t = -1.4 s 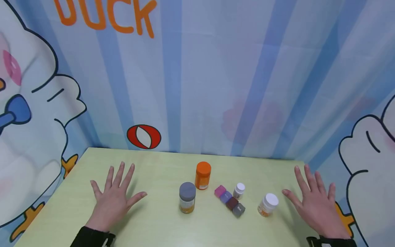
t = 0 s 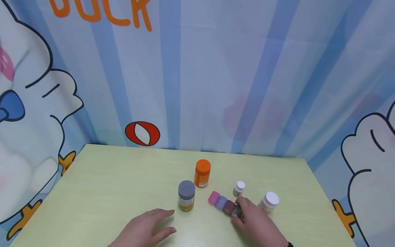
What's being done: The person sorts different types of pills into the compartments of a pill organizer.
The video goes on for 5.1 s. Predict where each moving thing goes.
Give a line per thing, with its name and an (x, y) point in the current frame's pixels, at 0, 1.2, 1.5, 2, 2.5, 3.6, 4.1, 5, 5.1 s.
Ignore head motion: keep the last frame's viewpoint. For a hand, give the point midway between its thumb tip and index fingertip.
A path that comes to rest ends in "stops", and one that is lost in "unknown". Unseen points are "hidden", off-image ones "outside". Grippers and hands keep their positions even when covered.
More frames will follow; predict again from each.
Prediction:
multicolored pill organizer: (225, 205) (208, 226) stops
white pill bottle with orange label: (267, 204) (267, 204) (267, 204) (267, 204) (267, 204) (267, 204) (265, 205) (220, 240) (215, 244)
white bottle cap: (272, 199) (272, 199) (272, 199) (272, 199) (272, 199) (272, 199) (269, 199) (225, 235) (219, 241)
left hand: (178, 215) (194, 219) (194, 218) (194, 218) (195, 220) (195, 220) (194, 218) (198, 227) (199, 230)
right hand: (230, 206) (215, 221) (216, 221) (216, 222) (219, 213) (226, 199) (258, 194) (216, 225) (211, 231)

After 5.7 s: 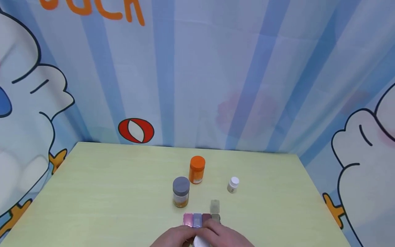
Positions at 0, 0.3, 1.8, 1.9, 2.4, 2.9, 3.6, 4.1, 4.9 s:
white bottle cap: (201, 242) (201, 243) (202, 241) (201, 241) (201, 241) (201, 242) (202, 240) (202, 239) (219, 224)
right hand: (194, 237) (193, 238) (199, 236) (198, 235) (198, 236) (196, 236) (198, 234) (198, 235) (212, 218)

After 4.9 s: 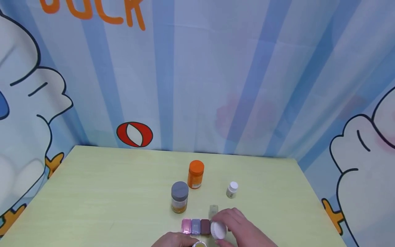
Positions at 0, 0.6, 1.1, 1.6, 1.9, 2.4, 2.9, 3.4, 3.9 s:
white pill bottle with orange label: (199, 245) outside outside outside outside (233, 217) (225, 222) stops
white bottle cap: (218, 229) (245, 220) (246, 220) (248, 221) (248, 221) hidden hidden hidden hidden
left hand: (203, 244) outside outside (192, 218) stops
right hand: (211, 223) (239, 210) (233, 216) (200, 242) (199, 241) (226, 208) (220, 215) stops

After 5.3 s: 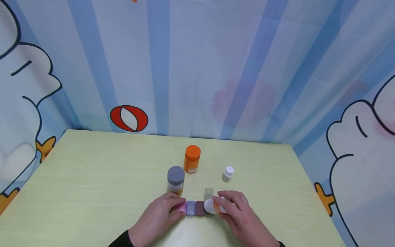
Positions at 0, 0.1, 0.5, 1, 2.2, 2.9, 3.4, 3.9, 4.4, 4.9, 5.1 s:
white pill bottle with orange label: (215, 206) (215, 205) (218, 203) (217, 206) (228, 202) (195, 237) (198, 235) stops
white bottle cap: (243, 205) (243, 205) (243, 205) (243, 205) (243, 205) (243, 205) (241, 205) (239, 205) (206, 226) (200, 233) (201, 231)
left hand: (187, 200) (187, 201) (187, 201) (187, 201) (187, 201) (187, 200) (189, 216) (202, 227) stops
right hand: (215, 201) (216, 201) (219, 198) (216, 199) (226, 196) (196, 228) (224, 199) (231, 200) (200, 217) (195, 226) (195, 225)

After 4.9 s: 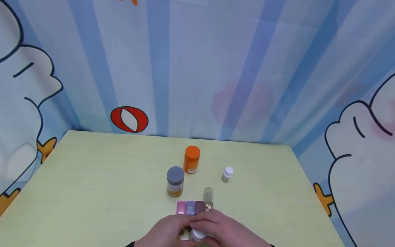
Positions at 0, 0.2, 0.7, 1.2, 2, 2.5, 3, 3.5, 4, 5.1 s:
white pill bottle with orange label: (197, 237) (198, 236) (198, 236) (199, 235) (199, 235) (199, 235) (199, 235) (198, 235) (198, 236) (268, 163)
white bottle cap: (199, 233) (200, 231) (201, 231) (201, 229) (201, 229) (201, 230) (201, 230) (200, 230) (199, 230) (272, 156)
right hand: (194, 225) (194, 224) (196, 221) (197, 223) (199, 219) (197, 220) (198, 218) (196, 221) (196, 223) (267, 153)

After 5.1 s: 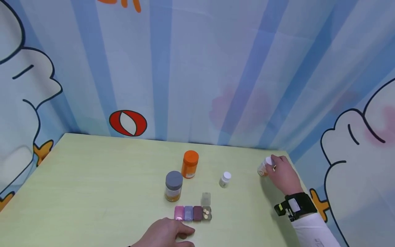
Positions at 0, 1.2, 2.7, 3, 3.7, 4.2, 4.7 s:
left hand: (196, 231) (182, 205) stops
right hand: (264, 158) (208, 193) (204, 205) (196, 210) (195, 204) (197, 191) (201, 192)

